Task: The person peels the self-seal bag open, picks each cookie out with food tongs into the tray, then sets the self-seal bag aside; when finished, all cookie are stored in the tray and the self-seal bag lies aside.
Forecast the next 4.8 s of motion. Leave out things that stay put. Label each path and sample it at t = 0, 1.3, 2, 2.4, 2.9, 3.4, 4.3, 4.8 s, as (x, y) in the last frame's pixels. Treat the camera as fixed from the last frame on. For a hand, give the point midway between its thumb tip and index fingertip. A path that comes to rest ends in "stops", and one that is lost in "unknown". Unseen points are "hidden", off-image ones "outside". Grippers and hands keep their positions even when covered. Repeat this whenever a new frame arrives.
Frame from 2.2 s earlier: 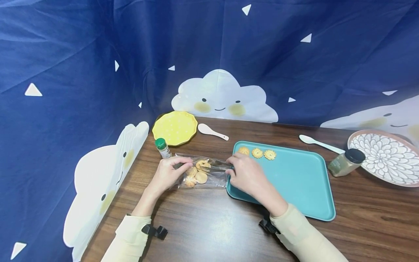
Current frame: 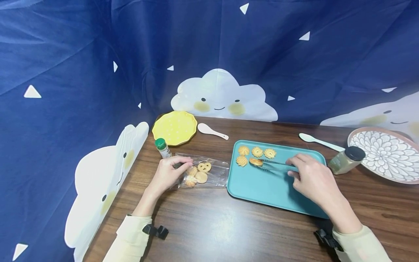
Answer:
dark food tongs: (276, 166) (231, 168) (238, 167) (225, 168) (219, 169) (219, 169) (219, 169) (242, 164)
darker pretzel-shaped cookie: (204, 167) (204, 167) (204, 167) (204, 167) (204, 167) (204, 167) (199, 169) (220, 163)
right hand: (292, 168) (242, 167) (251, 164) (236, 167) (230, 170) (230, 169) (233, 169) (255, 165)

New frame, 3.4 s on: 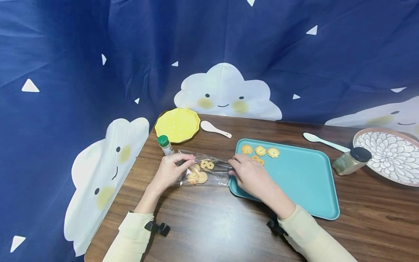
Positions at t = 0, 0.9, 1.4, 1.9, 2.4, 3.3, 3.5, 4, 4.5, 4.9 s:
dark food tongs: (222, 167) (222, 167) (245, 162) (288, 161) (295, 163) (296, 165) (284, 161) (244, 167) (221, 173) (220, 175)
darker pretzel-shaped cookie: (207, 164) (202, 167) (224, 161) (266, 156) (275, 157) (274, 165) stops
right hand: (233, 167) (236, 168) (258, 164) (302, 165) (312, 166) (309, 166) (296, 163) (256, 166) (235, 173) (233, 176)

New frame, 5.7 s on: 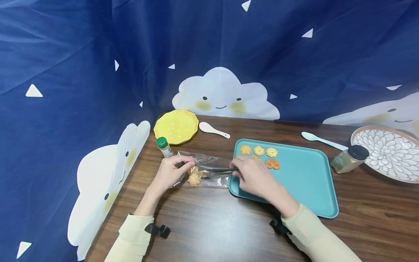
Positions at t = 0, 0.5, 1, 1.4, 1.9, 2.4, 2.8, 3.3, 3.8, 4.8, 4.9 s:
dark food tongs: (221, 171) (248, 167) (263, 168) (262, 169) (265, 173) (259, 169) (240, 171) (220, 176) (213, 177) (236, 169) (245, 168)
plain round cookie: (202, 173) (226, 166) (243, 166) (243, 167) (242, 173) stops
flower-shaped cookie: (194, 180) (194, 180) (194, 180) (194, 180) (194, 180) (194, 180) (194, 180) (194, 180) (193, 179) (214, 166) (223, 163)
right hand: (237, 171) (262, 168) (279, 170) (278, 171) (279, 172) (272, 169) (250, 170) (232, 174) (225, 176) (249, 169) (258, 168)

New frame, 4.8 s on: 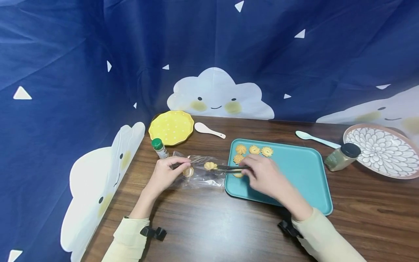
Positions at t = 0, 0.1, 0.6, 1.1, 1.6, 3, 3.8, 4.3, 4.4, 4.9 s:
dark food tongs: (232, 169) (241, 168) (277, 175) (277, 176) (284, 176) (216, 168) (207, 168) (219, 168) (226, 167) (273, 171)
flower-shaped cookie: (210, 166) (219, 164) (252, 169) (251, 171) stops
round swirl cookie: (188, 172) (188, 172) (188, 172) (188, 172) (188, 172) (188, 172) (187, 172) (200, 169) (207, 168) (249, 169)
right hand: (245, 169) (254, 168) (289, 175) (291, 176) (298, 175) (225, 168) (216, 170) (230, 167) (238, 167) (285, 172)

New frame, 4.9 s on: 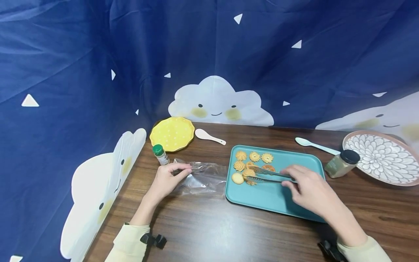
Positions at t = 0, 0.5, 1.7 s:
dark food tongs: (273, 177) (290, 184) (363, 197)
round swirl cookie: (249, 174) (265, 180) (266, 180)
right hand: (285, 178) (304, 186) (385, 204)

